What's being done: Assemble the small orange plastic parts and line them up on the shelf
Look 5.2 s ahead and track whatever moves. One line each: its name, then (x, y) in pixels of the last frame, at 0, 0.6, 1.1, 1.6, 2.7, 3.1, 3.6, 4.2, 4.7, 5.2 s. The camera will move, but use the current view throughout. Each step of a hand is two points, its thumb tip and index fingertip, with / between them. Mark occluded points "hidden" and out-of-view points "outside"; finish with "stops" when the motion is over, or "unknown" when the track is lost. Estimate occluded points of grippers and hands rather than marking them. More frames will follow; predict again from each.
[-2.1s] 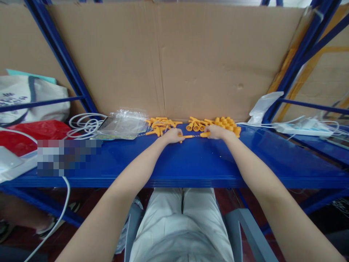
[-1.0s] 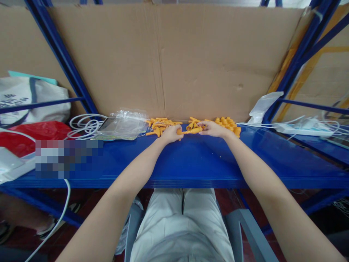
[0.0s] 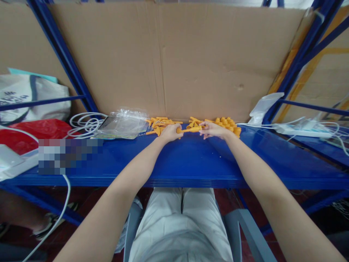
orange T-handle corkscrew: (183, 131) (182, 131) (182, 130) (182, 130) (182, 130) (182, 129) (182, 129) (182, 124) (196, 116) (188, 118)
orange plastic corkscrew sleeve: (196, 129) (196, 131) (194, 128) (195, 129) (195, 129) (194, 128) (194, 128) (195, 123) (205, 120) (195, 124)
left hand: (181, 134)/(181, 130) (181, 134)/(181, 130) (180, 132)/(180, 128) (181, 133)/(181, 128) (181, 132)/(181, 128) (180, 132)/(181, 128) (180, 132)/(180, 127) (181, 127)/(180, 120) (173, 134)/(173, 127) (169, 135)/(172, 130)
right hand: (196, 130)/(198, 128) (194, 124)/(198, 135) (195, 131)/(196, 127) (195, 125)/(199, 132) (195, 120)/(197, 133) (194, 126)/(196, 129) (194, 124)/(198, 132) (196, 120)/(198, 121) (201, 123)/(201, 117) (188, 123)/(186, 120)

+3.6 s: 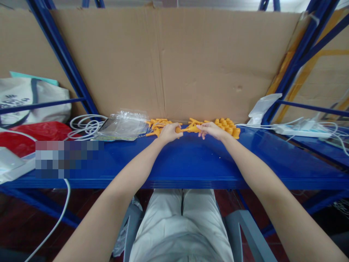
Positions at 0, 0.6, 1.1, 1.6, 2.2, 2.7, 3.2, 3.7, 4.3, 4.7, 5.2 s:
orange T-handle corkscrew: (182, 130) (181, 125) (196, 118) (188, 119) hidden hidden hidden hidden hidden hidden hidden
orange plastic corkscrew sleeve: (193, 129) (194, 124) (204, 121) (194, 125) (184, 128) stops
orange plastic corkscrew sleeve: hidden hidden hidden hidden hidden hidden hidden (221, 132) (214, 133) (209, 132) (208, 133)
left hand: (180, 133)/(180, 129) (181, 129)/(179, 121) (173, 135)/(173, 129) (169, 136)/(172, 131) (167, 132)/(168, 125) (169, 133)/(173, 125) (176, 134)/(181, 133) (175, 134)/(175, 134) (178, 133)/(179, 128) (177, 133)/(175, 132) (175, 131)/(171, 133)
right hand: (193, 125)/(197, 133) (195, 121)/(197, 122) (200, 124)/(200, 118) (187, 124)/(186, 121) (185, 127)/(183, 126) (204, 123)/(202, 122) (223, 124)/(222, 122) (221, 129)/(220, 127) (215, 129)/(214, 130) (210, 130)/(209, 127) (209, 131)/(208, 127)

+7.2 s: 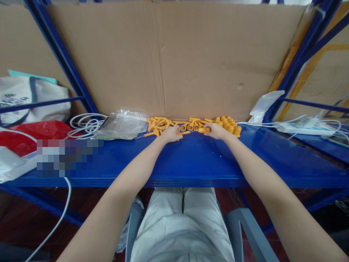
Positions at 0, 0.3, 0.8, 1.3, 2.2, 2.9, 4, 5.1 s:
orange T-handle corkscrew: (183, 133) (183, 132) (184, 131) (184, 131) (184, 129) (184, 129) (194, 116) (192, 117)
orange plastic corkscrew sleeve: (204, 130) (205, 130) (198, 131) (198, 129) (197, 128) (197, 128) (205, 118) (205, 120)
left hand: (180, 137)/(179, 132) (180, 136)/(179, 131) (181, 135)/(182, 128) (182, 134)/(182, 128) (183, 133)/(181, 126) (182, 133)/(181, 126) (168, 131)/(170, 130) (173, 121)/(174, 120)
right hand: (205, 134)/(201, 129) (206, 133)/(203, 128) (198, 133)/(194, 130) (196, 132)/(198, 127) (196, 122)/(199, 131) (197, 129)/(197, 131) (203, 120)/(203, 114) (201, 122)/(200, 116)

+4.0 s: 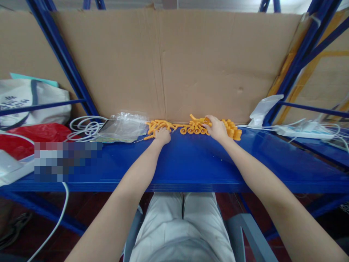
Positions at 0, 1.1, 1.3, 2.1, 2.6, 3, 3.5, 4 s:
orange T-handle corkscrew: hidden hidden (177, 120) (174, 131) (174, 131) (173, 132) (177, 137) (178, 139)
left hand: (168, 134)/(170, 133) (173, 123)/(175, 123) (172, 117)/(175, 115) (177, 133)/(175, 134) (176, 135)/(174, 134) (176, 136)/(173, 137) (178, 138)/(178, 139) (180, 140)/(177, 141)
right hand: (204, 123)/(203, 117) (202, 125)/(200, 119) (202, 124)/(201, 118) (179, 125)/(177, 125) (179, 130)/(176, 130) (183, 129)/(181, 127) (217, 124)/(215, 121) (222, 128)/(221, 126)

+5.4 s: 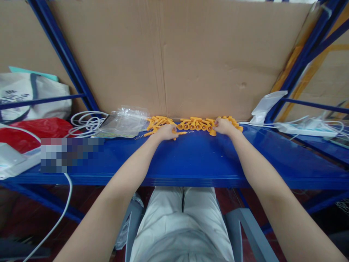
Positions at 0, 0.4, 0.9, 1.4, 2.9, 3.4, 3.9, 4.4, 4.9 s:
orange plastic corkscrew sleeve: (213, 131) (211, 131) (209, 129) (202, 129) (196, 128) stops
left hand: (175, 135)/(175, 134) (176, 136)/(176, 134) (176, 135)/(176, 133) (176, 134)/(177, 131) (179, 134)/(180, 130) stops
right hand: (214, 127)/(213, 125) (208, 131)/(210, 130) (209, 132)/(207, 129) (200, 133)/(195, 129) (196, 131)/(194, 125) (195, 121)/(199, 132) (195, 129)/(196, 131) (195, 123)/(196, 131) (195, 128)/(196, 128)

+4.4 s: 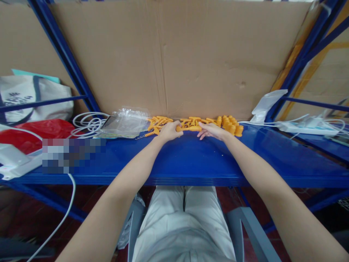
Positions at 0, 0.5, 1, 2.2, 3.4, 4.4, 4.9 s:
orange T-handle corkscrew: (182, 129) (182, 129) (191, 110) hidden hidden hidden hidden
orange plastic corkscrew sleeve: (195, 128) (194, 128) (205, 112) hidden hidden hidden hidden
left hand: (180, 133)/(180, 128) (180, 133)/(180, 127) (173, 127)/(172, 118) (163, 124)/(163, 124) (160, 116)/(160, 120) (163, 120)/(165, 120) (170, 120)/(169, 123)
right hand: (195, 123)/(196, 131) (196, 128)/(197, 127) (203, 114)/(206, 110) (174, 123)/(171, 122) (183, 123)/(181, 121) (230, 119)/(227, 117) (228, 123)/(226, 122)

